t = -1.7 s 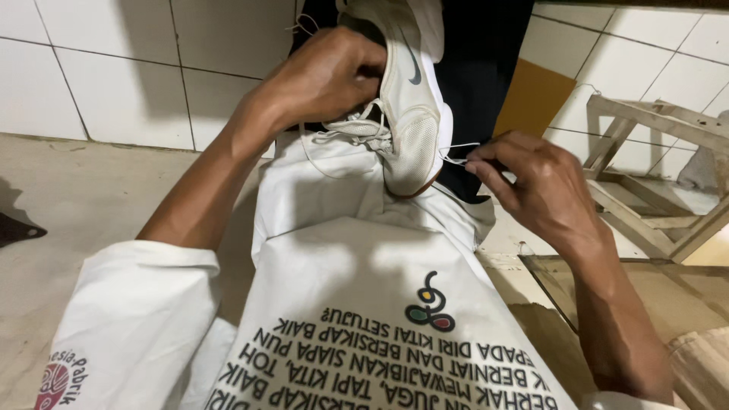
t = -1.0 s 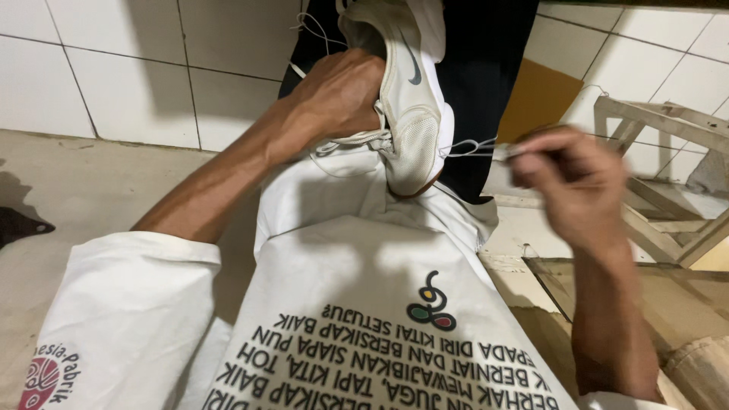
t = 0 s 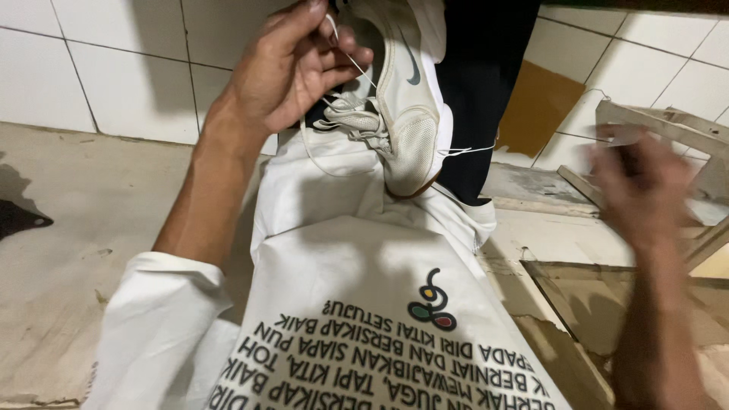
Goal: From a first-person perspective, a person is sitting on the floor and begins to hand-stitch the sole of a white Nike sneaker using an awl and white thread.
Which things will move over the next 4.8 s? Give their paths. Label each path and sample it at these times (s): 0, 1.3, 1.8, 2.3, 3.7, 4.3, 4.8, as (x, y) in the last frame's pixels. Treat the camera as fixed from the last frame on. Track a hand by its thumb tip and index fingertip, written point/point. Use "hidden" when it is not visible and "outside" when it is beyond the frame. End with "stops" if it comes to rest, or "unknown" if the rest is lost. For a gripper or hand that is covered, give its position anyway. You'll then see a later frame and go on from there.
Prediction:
white Nike sneaker: (401, 91) (401, 91) (401, 91) (401, 91) (416, 99) stops
wooden-handled stitching awl: (621, 146) (451, 130) (465, 133) (680, 146) (477, 166) stops
white thread: (469, 149) (461, 92) (475, 87) (533, 127) (485, 144) stops
right hand: (602, 156)/(601, 143) (416, 124)/(426, 126) (431, 125)/(442, 128) (640, 144)/(671, 139) (463, 179)/(454, 156) stops

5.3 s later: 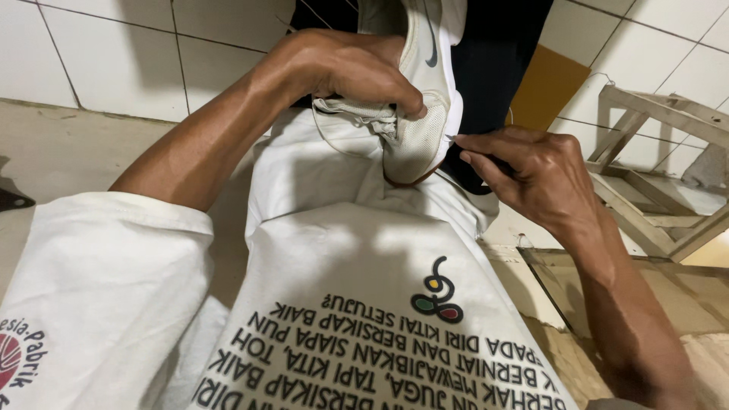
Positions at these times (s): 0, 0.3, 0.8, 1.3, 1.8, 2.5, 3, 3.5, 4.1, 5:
white Nike sneaker: (421, 77) (423, 79) (424, 81) (428, 65) (429, 51) (429, 51) (428, 59) (421, 59) (413, 66) (417, 75)
wooden-handled stitching awl: (484, 153) (478, 156) (455, 146) (469, 146) (485, 137) (489, 137) (486, 137) (485, 138) (478, 143) (463, 141)
white thread: (509, 115) (509, 115) (509, 115) (509, 115) (348, 11) (394, 20) outside outside (323, 11) (327, 9)
left hand: (416, 122)/(390, 91) (416, 124)/(386, 88) (411, 123)/(382, 88) (423, 124)/(402, 115) (331, 7)/(329, 6) (415, 11)/(412, 17) (415, 98)/(429, 92) (413, 119)/(433, 104) (411, 130)/(413, 119) (408, 126)/(406, 122)
right hand: (466, 165)/(460, 146) (466, 160)/(459, 150) (457, 149)/(454, 148) (456, 148)/(460, 146) (461, 141)/(464, 135) (463, 144)/(465, 136) (465, 144)/(463, 135) (461, 146)/(461, 132) stops

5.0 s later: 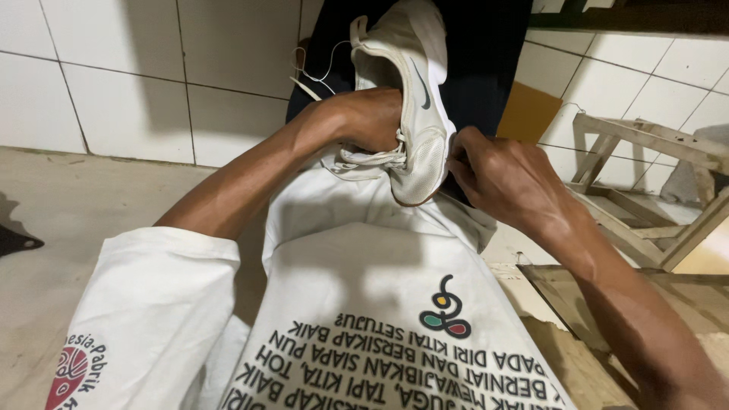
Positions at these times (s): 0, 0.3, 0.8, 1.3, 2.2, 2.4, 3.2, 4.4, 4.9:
white Nike sneaker: (417, 105) (417, 106) (415, 102) (412, 102) (416, 97) (407, 95) (403, 94) (406, 102) (393, 97)
wooden-handled stitching awl: (464, 162) (464, 159) (479, 154) (473, 158) (518, 103) (500, 111) (509, 147) hidden hidden
white thread: (333, 55) (328, 64) (460, 150) (453, 148) (480, 122) (468, 120) (463, 140) (542, 152) (521, 177)
left hand: (411, 151)/(410, 147) (409, 151)/(410, 148) (396, 141)/(407, 139) (368, 127)/(370, 130) (384, 129)/(377, 124) (361, 116)/(365, 118) (347, 65)/(360, 58) (349, 95)/(364, 103) (288, 29)/(302, 58)
right hand: (462, 171)/(461, 161) (462, 172)/(461, 156) (456, 164)/(488, 157) (457, 165)/(479, 162) (516, 108)/(525, 120) (501, 120)/(502, 122) (489, 153)/(501, 143) unknown

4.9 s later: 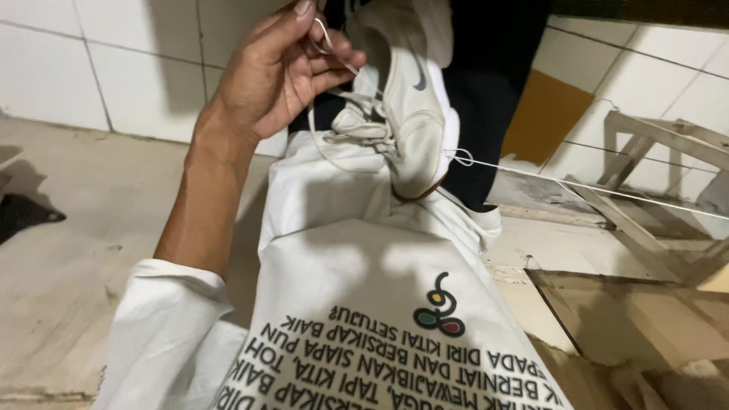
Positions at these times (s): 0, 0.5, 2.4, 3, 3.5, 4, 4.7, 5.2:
white Nike sneaker: (408, 97) (408, 97) (408, 97) (427, 93) (425, 94) (426, 101) (423, 105) (423, 106)
wooden-handled stitching awl: hidden (601, 153) (556, 125) (591, 185) (498, 168) (495, 167) stops
white thread: (535, 175) (473, 150) (494, 119) (455, 152) stops
left hand: (309, 13)/(320, 45) outside/(326, 16) (325, 12)/outside (439, 115)/(418, 104) (425, 144)/(400, 131) (422, 150)/(387, 127) (420, 152)/(390, 135) (421, 151)/(396, 138)

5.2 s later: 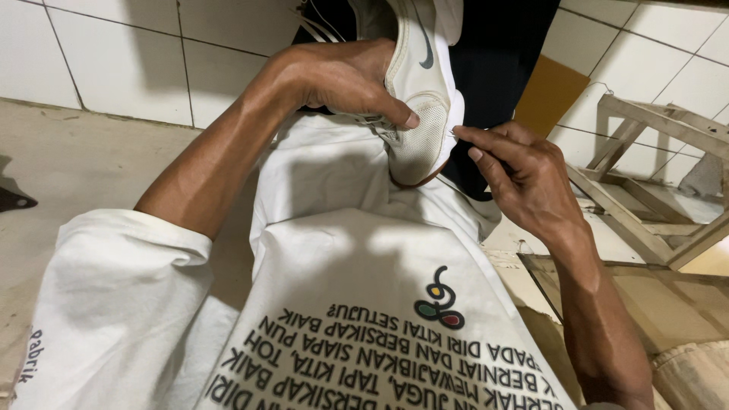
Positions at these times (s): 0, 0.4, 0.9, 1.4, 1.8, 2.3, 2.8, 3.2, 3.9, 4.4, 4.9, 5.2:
white Nike sneaker: (418, 83) (422, 83) (415, 89) (405, 96) (418, 79) (418, 83) (416, 61) (421, 81) (417, 73) (413, 81) (421, 82) (422, 84)
wooden-handled stitching awl: (487, 153) (492, 153) (471, 155) (451, 151) (477, 152) (487, 157) (522, 160) (522, 160) (522, 160) (508, 156) (492, 160) (495, 160)
white thread: (451, 134) (451, 134) (451, 134) (451, 134) (451, 134) (342, 46) outside (353, 43) (345, 74) outside stops
left hand: (415, 132)/(388, 118) (423, 135)/(391, 116) (410, 147)/(379, 119) (403, 149)/(372, 122) (404, 155)/(362, 128) (343, 65)/(348, 63) (319, 56)/(332, 61) (338, 42)/(334, 51) (381, 43)/(392, 49) (426, 109)/(419, 102) (420, 137)/(417, 132) (421, 141)/(413, 137)
right hand: (474, 160)/(459, 136) (474, 162)/(465, 139) (470, 161)/(462, 154) (459, 157)/(452, 156) (462, 152)/(457, 146) (464, 155)/(464, 139) (373, 123)/(390, 101) (366, 164)/(369, 159) (380, 139)/(384, 140) (476, 150)/(478, 117) (465, 168)/(465, 152) (466, 168)/(466, 158)

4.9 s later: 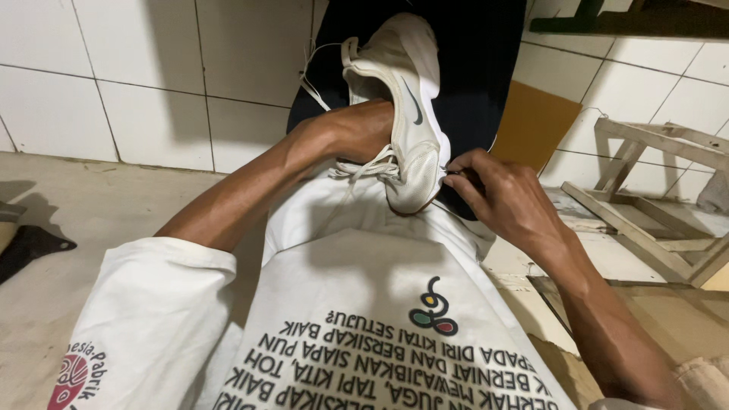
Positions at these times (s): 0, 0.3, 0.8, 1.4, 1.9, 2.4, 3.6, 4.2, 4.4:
wooden-handled stitching awl: (470, 177) (473, 177) (472, 173) (476, 162) (474, 161) (476, 161) (473, 169) (463, 166) (452, 164)
white thread: (322, 48) (324, 48) (324, 48) (342, 78) (357, 77) (330, 44) (325, 47) (322, 52) (322, 53)
left hand: (409, 163)/(407, 159) (410, 167)/(404, 164) (412, 159)/(407, 160) (313, 85)/(308, 93) (340, 62)/(341, 71) (398, 132)/(411, 131) (407, 159)/(408, 141) (410, 160)/(405, 145) (414, 164)/(407, 151)
right hand: (452, 188)/(451, 173) (452, 187)/(452, 178) (457, 184)/(457, 178) (459, 173)/(464, 165) (458, 174)/(462, 166) (456, 174)/(460, 164) (453, 176)/(453, 169) (457, 174)/(457, 160) (454, 181)/(446, 136)

